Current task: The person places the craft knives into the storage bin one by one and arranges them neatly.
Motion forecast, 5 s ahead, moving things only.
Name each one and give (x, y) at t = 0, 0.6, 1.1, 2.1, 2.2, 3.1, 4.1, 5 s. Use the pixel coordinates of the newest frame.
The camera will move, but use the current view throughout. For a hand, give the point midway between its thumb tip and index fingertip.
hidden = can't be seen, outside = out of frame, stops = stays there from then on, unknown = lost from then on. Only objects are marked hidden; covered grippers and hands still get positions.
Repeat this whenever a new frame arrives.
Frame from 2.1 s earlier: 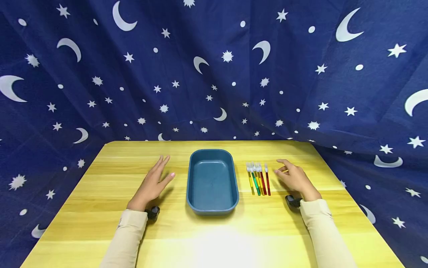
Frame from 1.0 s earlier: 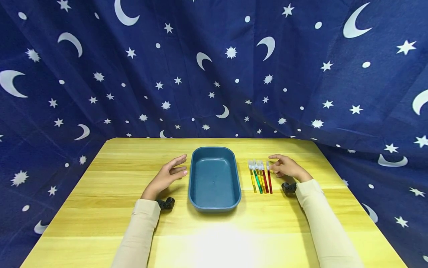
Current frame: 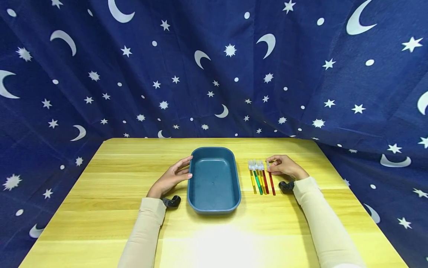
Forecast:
red craft knife: (271, 179) (272, 179) (272, 179) (266, 178) (265, 178) (248, 174) (226, 173) (208, 175)
right hand: (273, 167) (274, 164) (274, 165) (269, 164) (267, 163) (250, 159) (226, 158) (210, 160)

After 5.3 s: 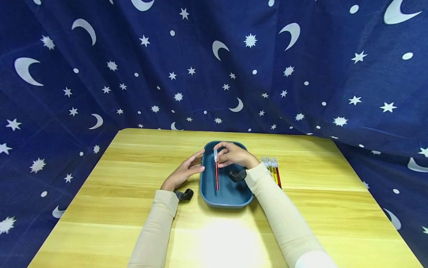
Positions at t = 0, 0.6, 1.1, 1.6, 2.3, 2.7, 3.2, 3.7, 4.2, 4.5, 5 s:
red craft knife: (217, 170) (211, 171) (209, 174) stops
right hand: (220, 156) (215, 158) (214, 161) (213, 162) (214, 155) (218, 155) (232, 155) (252, 152) (269, 146) (274, 147) (282, 151)

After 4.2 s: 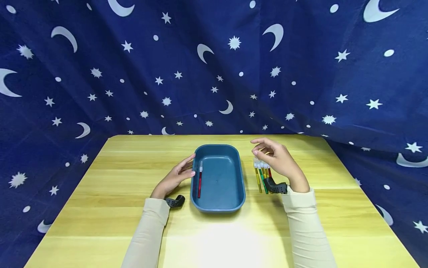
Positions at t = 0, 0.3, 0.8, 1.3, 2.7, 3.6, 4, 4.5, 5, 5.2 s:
red craft knife: (270, 173) (270, 173) (270, 173) (270, 173) (273, 176) (271, 168) (267, 166) (261, 164) (254, 164) (251, 165)
right hand: (258, 148) (263, 149) (272, 153) (275, 157) (276, 167) (274, 158) (269, 155) (263, 153) (256, 153) (254, 154)

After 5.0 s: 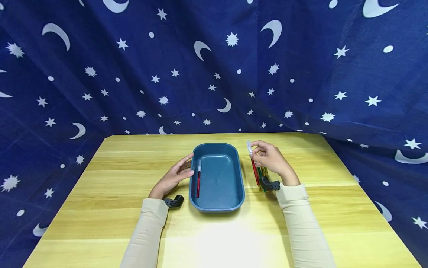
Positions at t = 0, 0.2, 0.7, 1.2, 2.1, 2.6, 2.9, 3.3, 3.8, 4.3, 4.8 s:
red craft knife: (253, 163) (250, 164) (238, 167) (230, 166) (214, 171) (207, 173) (205, 174) (203, 176) (202, 178) stops
right hand: (255, 152) (253, 152) (241, 155) (233, 154) (216, 161) (210, 164) (208, 165) (206, 166) stops

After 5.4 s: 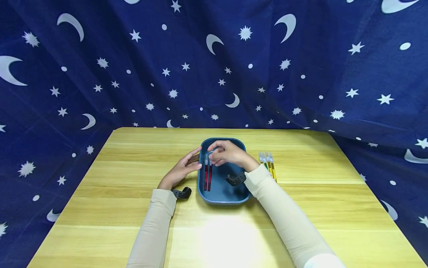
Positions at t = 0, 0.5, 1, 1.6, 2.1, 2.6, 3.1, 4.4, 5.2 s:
right hand: (213, 155) (221, 157) (235, 155) (251, 151) (262, 148) (272, 145) (280, 143) (281, 156) (279, 162)

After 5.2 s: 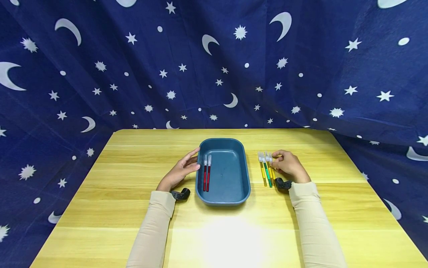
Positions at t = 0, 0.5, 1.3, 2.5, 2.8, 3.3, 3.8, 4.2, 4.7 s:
gold craft knife: (273, 170) (274, 171) (275, 170) (273, 164) (271, 164) (266, 161) (259, 160) (256, 161) (248, 160)
right hand: (278, 162) (278, 164) (279, 163) (280, 152) (276, 151) (269, 149) (262, 151) (259, 151) (251, 150)

